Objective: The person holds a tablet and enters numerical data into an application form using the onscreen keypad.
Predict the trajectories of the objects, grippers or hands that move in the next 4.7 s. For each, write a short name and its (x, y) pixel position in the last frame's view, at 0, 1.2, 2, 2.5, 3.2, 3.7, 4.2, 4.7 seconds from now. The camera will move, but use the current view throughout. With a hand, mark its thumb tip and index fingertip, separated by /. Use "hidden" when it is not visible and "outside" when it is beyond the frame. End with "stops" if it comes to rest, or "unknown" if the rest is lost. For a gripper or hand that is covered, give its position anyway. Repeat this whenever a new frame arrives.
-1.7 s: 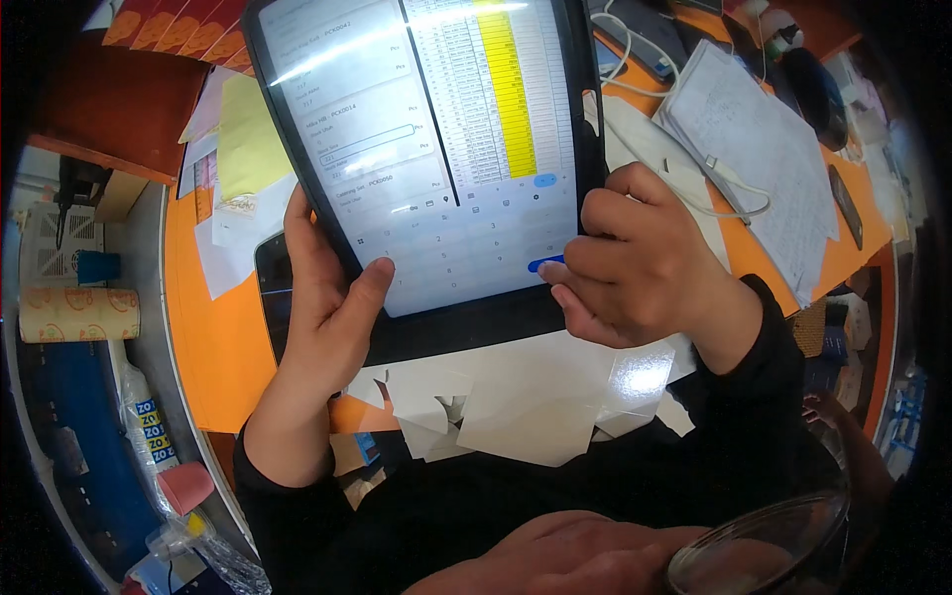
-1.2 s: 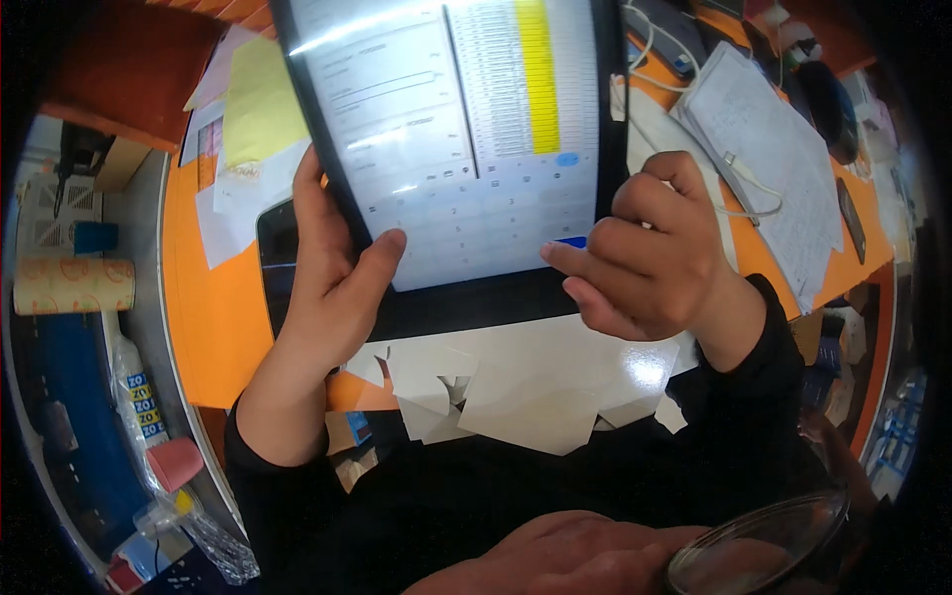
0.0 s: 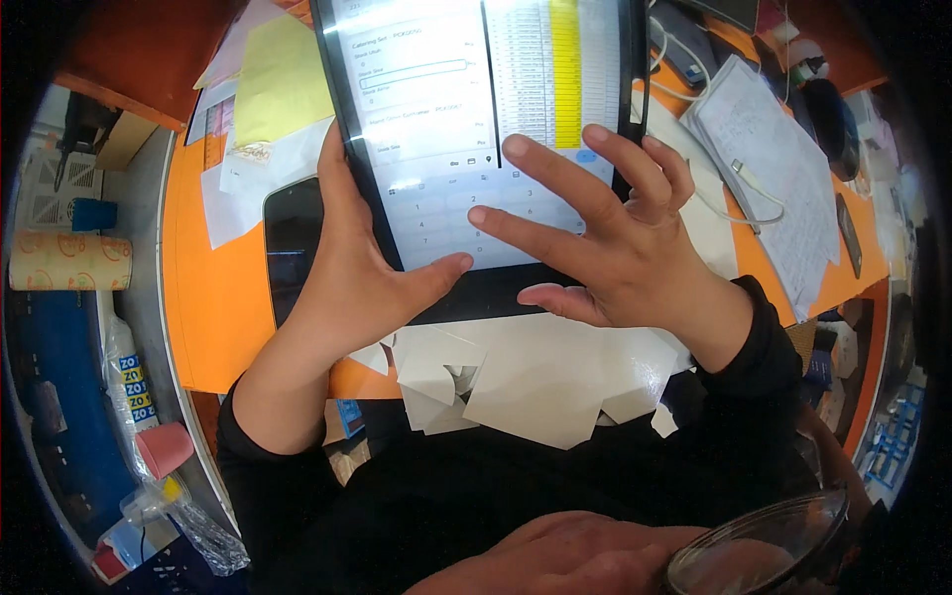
left hand: (468, 261)/(355, 110) (454, 243)/(354, 110) (436, 238)/(349, 112) (433, 237)/(345, 115) (405, 231)/(359, 111) (429, 239)/(359, 109) stops
right hand: (526, 286)/(494, 226) (586, 279)/(585, 243) (592, 271)/(585, 253) (592, 273)/(585, 258) (598, 260)/(591, 241) (530, 290)/(509, 223) (532, 302)/(514, 255) (554, 294)/(554, 258)

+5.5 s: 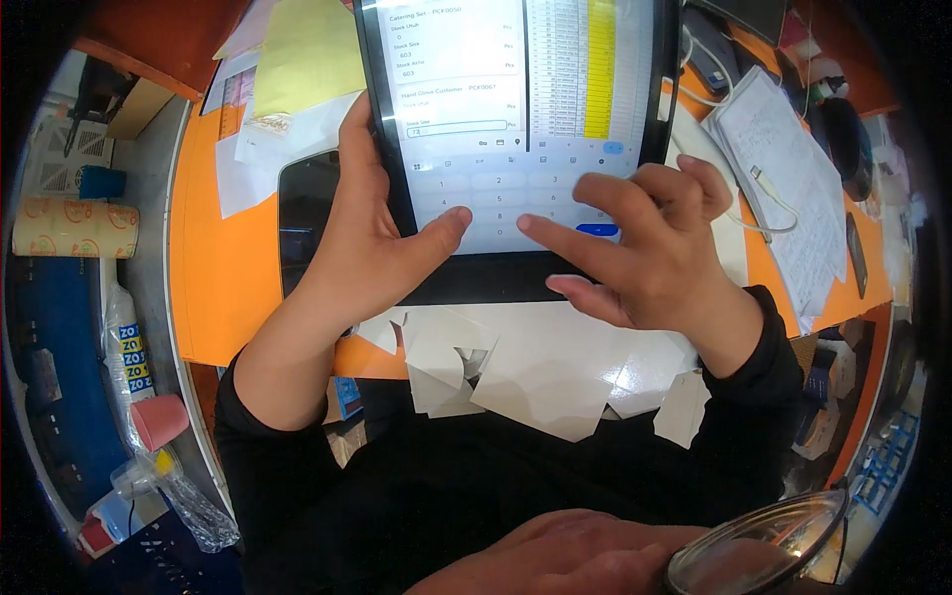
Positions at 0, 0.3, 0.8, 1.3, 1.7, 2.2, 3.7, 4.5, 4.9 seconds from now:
left hand: (459, 213)/(392, 84) (466, 215)/(389, 85) (440, 217)/(380, 85) (438, 216)/(377, 87) (443, 212)/(380, 84) (435, 214)/(384, 86) (429, 215)/(375, 87) (431, 193)/(385, 90) (468, 184)/(385, 85)
right hand: (560, 269)/(553, 226) (549, 287)/(534, 244) (622, 253)/(614, 238) (615, 249)/(611, 240) (614, 248)/(604, 226) (596, 255)/(593, 208) (624, 256)/(613, 241) (621, 256)/(605, 237) (620, 261)/(603, 243)

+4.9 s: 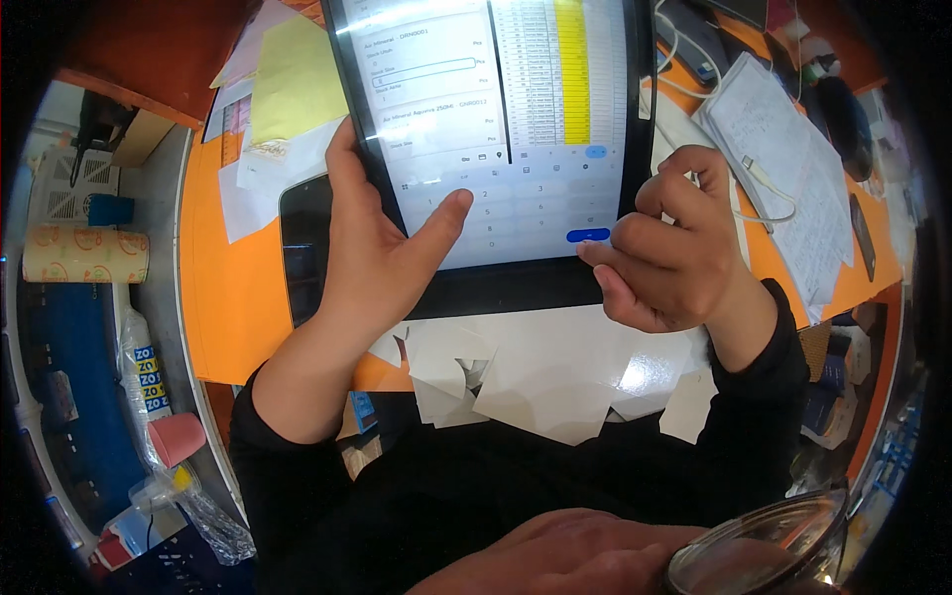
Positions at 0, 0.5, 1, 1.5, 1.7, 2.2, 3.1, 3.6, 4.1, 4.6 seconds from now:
left hand: (458, 199)/(371, 109) (450, 207)/(379, 112) (444, 211)/(372, 109) (419, 228)/(362, 112) unknown
right hand: (613, 265)/(595, 247) (604, 260)/(615, 255) (613, 263)/(601, 248) stops

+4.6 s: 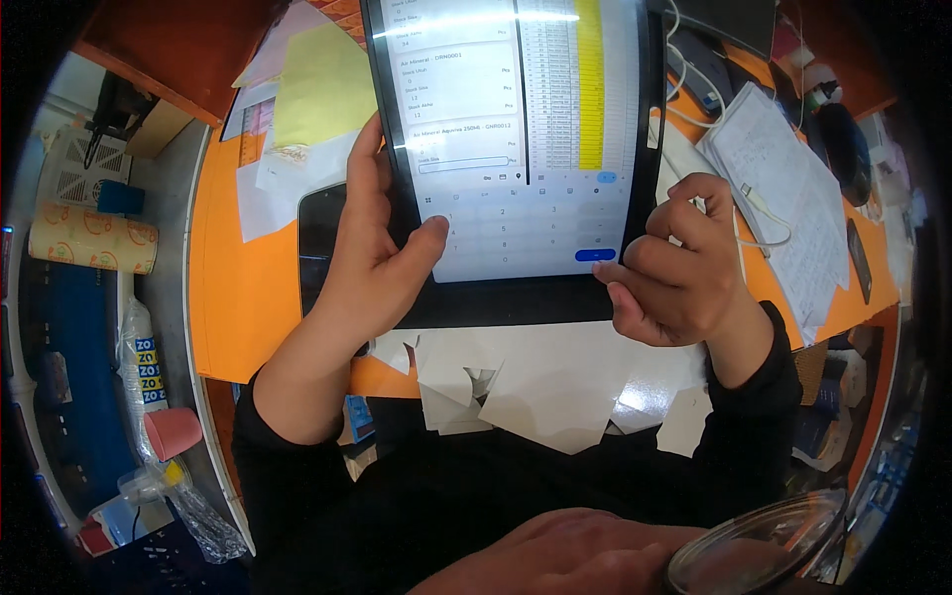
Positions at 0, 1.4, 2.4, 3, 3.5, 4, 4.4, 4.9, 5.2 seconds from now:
left hand: (438, 227)/(388, 111) (477, 244)/(377, 115) (474, 242)/(376, 112) (473, 241)/(384, 114) (476, 242)/(385, 113) (468, 255)/(381, 113) (450, 266)/(382, 114) stops
right hand: (625, 283)/(611, 269) (610, 278)/(600, 268) (615, 281)/(601, 267) (611, 282)/(597, 269) (610, 282)/(597, 269) (598, 281)/(578, 248) (597, 266)/(581, 230) (615, 280)/(612, 267) (611, 280)/(604, 263)

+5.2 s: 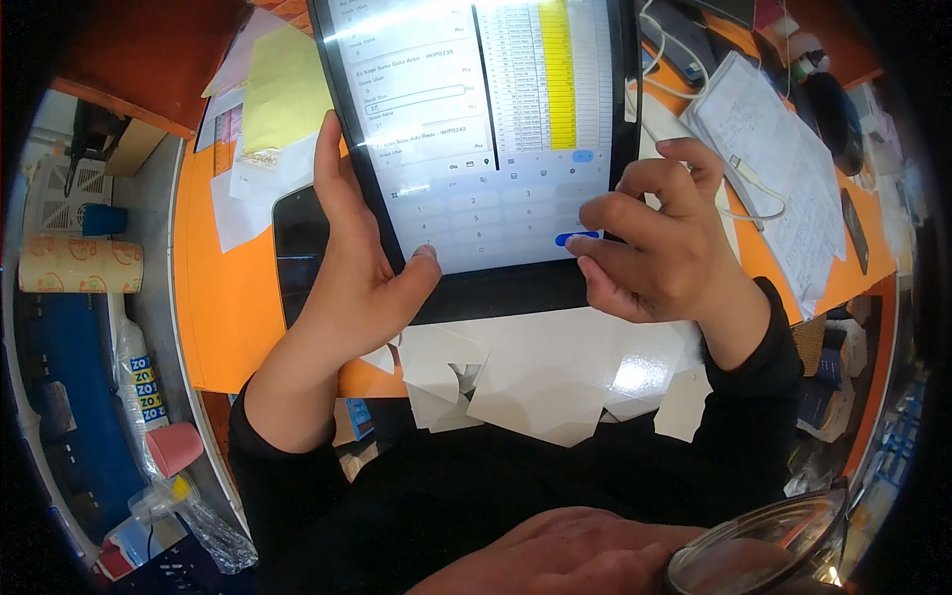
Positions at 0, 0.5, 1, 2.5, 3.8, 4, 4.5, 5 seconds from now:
left hand: (422, 253)/(338, 110) (429, 245)/(337, 108) (453, 241)/(340, 108) unknown
right hand: (595, 263)/(587, 246) (593, 269)/(577, 246) (536, 276)/(509, 218) (587, 265)/(574, 247) (565, 275)/(528, 234) (591, 278)/(577, 249) (589, 258)/(579, 238) (592, 263)/(576, 243)

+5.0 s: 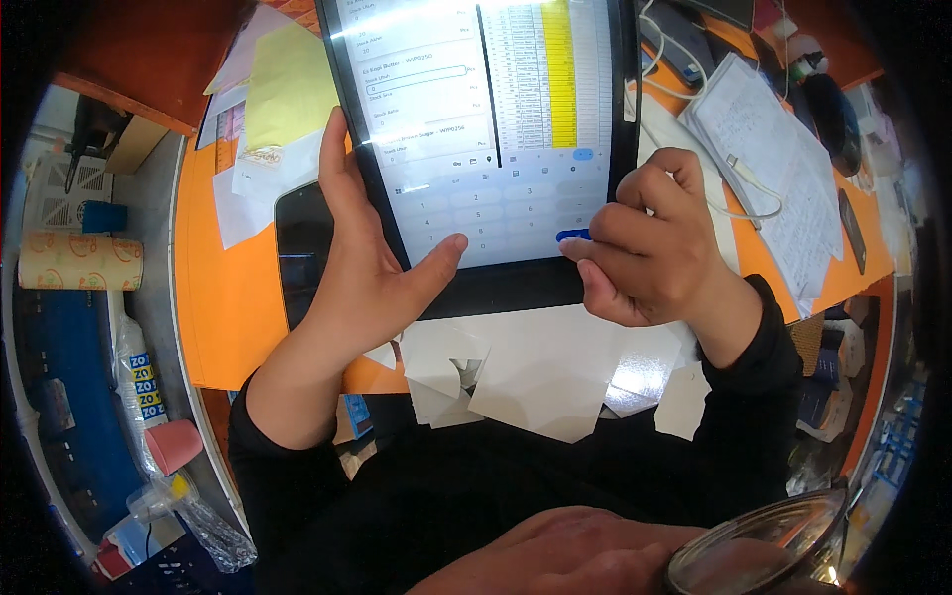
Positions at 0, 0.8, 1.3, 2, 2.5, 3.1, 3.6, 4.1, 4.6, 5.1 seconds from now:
left hand: (454, 237)/(348, 106) (415, 228)/(349, 107) (417, 232)/(345, 109) (416, 211)/(348, 111) (411, 227)/(344, 109) (412, 229)/(342, 109) (424, 204)/(349, 110) (439, 211)/(345, 110) stops
right hand: (593, 260)/(577, 241) (592, 263)/(577, 243) (592, 258)/(583, 242) (589, 273)/(583, 245) (594, 264)/(579, 241) (591, 256)/(600, 249) (602, 262)/(587, 245) (591, 266)/(599, 256) (601, 247)/(581, 226) (612, 168)/(586, 128)

